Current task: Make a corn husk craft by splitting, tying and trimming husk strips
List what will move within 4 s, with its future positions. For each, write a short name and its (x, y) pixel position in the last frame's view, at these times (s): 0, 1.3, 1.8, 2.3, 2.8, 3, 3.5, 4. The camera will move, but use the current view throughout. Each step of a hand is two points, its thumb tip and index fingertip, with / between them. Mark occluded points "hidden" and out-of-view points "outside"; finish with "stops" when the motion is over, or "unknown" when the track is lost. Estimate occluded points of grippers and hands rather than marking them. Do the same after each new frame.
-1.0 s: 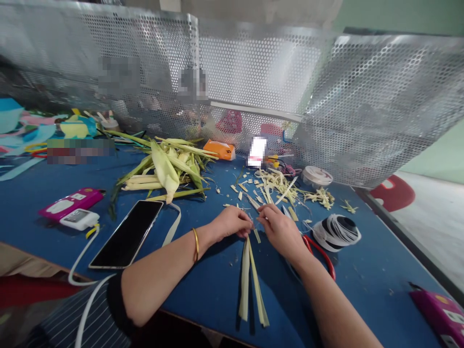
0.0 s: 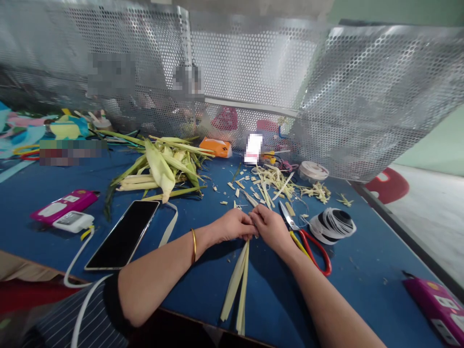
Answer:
bundle of corn husk strips: (240, 276) (241, 269) (240, 264) (240, 261) (233, 254) (238, 254) stops
left hand: (260, 233)/(255, 237) (254, 226)/(253, 225) (254, 223)/(251, 221) (250, 218)/(248, 216) (246, 214)/(248, 217) stops
right hand: (252, 212)/(253, 220) (259, 218)/(255, 215) (251, 227)/(247, 219) (250, 223)/(250, 226) (252, 221)/(251, 223) (252, 218)/(249, 214) (253, 217)/(255, 219) (256, 215)/(257, 216)

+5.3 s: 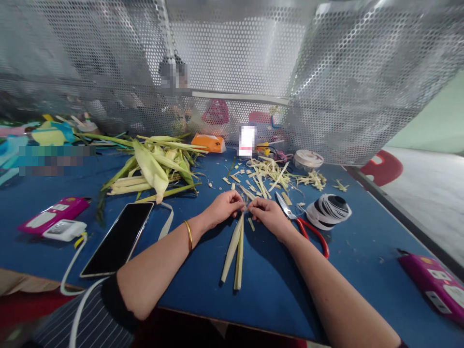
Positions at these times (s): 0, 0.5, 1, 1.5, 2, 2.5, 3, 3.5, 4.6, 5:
left hand: (247, 204)/(242, 205) (248, 204)/(243, 206) (253, 208)/(246, 208) (250, 211)/(245, 213) (248, 209)/(245, 211) (245, 210)/(245, 208) (244, 208)/(245, 206) (241, 208)/(246, 207) (249, 210)/(252, 212) (246, 207)/(248, 209)

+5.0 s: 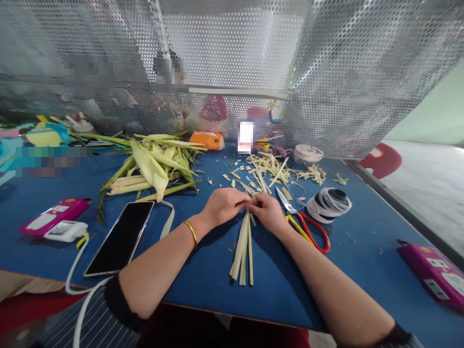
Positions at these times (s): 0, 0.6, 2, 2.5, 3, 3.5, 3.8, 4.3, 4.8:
left hand: (246, 203)/(248, 205) (245, 202)/(248, 204) (231, 202)/(235, 206) (240, 201)/(235, 208) (246, 195)/(243, 203) (246, 199)/(241, 207) (245, 200)/(241, 208) (247, 207)/(249, 205) (249, 204)/(248, 206)
right hand: (246, 206)/(253, 209) (245, 205)/(253, 207) (258, 207)/(259, 211) (248, 196)/(251, 205) (248, 196)/(252, 205) (247, 199)/(252, 209) (247, 200)/(251, 209) (248, 197)/(253, 206) (250, 204)/(248, 201)

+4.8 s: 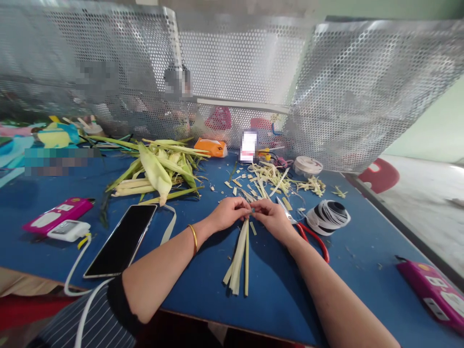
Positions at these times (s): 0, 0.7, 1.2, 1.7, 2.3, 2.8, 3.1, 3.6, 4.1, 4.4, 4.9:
left hand: (250, 212)/(250, 214) (253, 211)/(251, 213) (250, 210)/(250, 208) (249, 210)/(248, 207) (248, 208)/(247, 207) (245, 209)/(245, 207) (244, 211)/(246, 208) (244, 210)/(247, 208) (241, 206)/(240, 209) (242, 206)/(239, 209) (246, 206)/(244, 208)
right hand: (252, 212)/(250, 209) (252, 213)/(249, 212) (251, 212)/(253, 217) (254, 210)/(252, 213) (247, 212)/(251, 219) (249, 212)/(248, 209) (245, 212)/(245, 199) (244, 212)/(245, 205) (245, 214)/(245, 206) (245, 214)/(243, 208) (247, 211)/(247, 213)

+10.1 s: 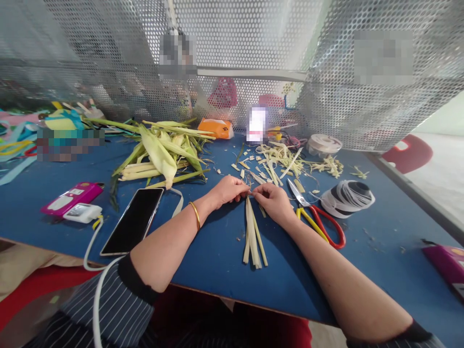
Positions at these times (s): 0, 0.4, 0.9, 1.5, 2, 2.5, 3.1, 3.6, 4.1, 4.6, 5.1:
left hand: (252, 189)/(249, 196) (252, 191)/(247, 197) (249, 191)/(248, 195) (250, 191)/(248, 195) (249, 190)/(248, 193) (247, 188)/(247, 190) (252, 187)/(250, 189) (249, 186)/(250, 190) (249, 186)/(250, 190) (242, 191)/(242, 195) (244, 187)/(242, 192)
right hand: (254, 193)/(255, 198) (254, 194)/(254, 198) (254, 194)/(252, 197) (251, 194)/(249, 195) (251, 192)/(252, 196) (252, 193)/(253, 196) (255, 190)/(253, 191) (254, 191)/(250, 187) (254, 187)/(256, 190) (260, 187)/(263, 189) (256, 184)/(259, 188)

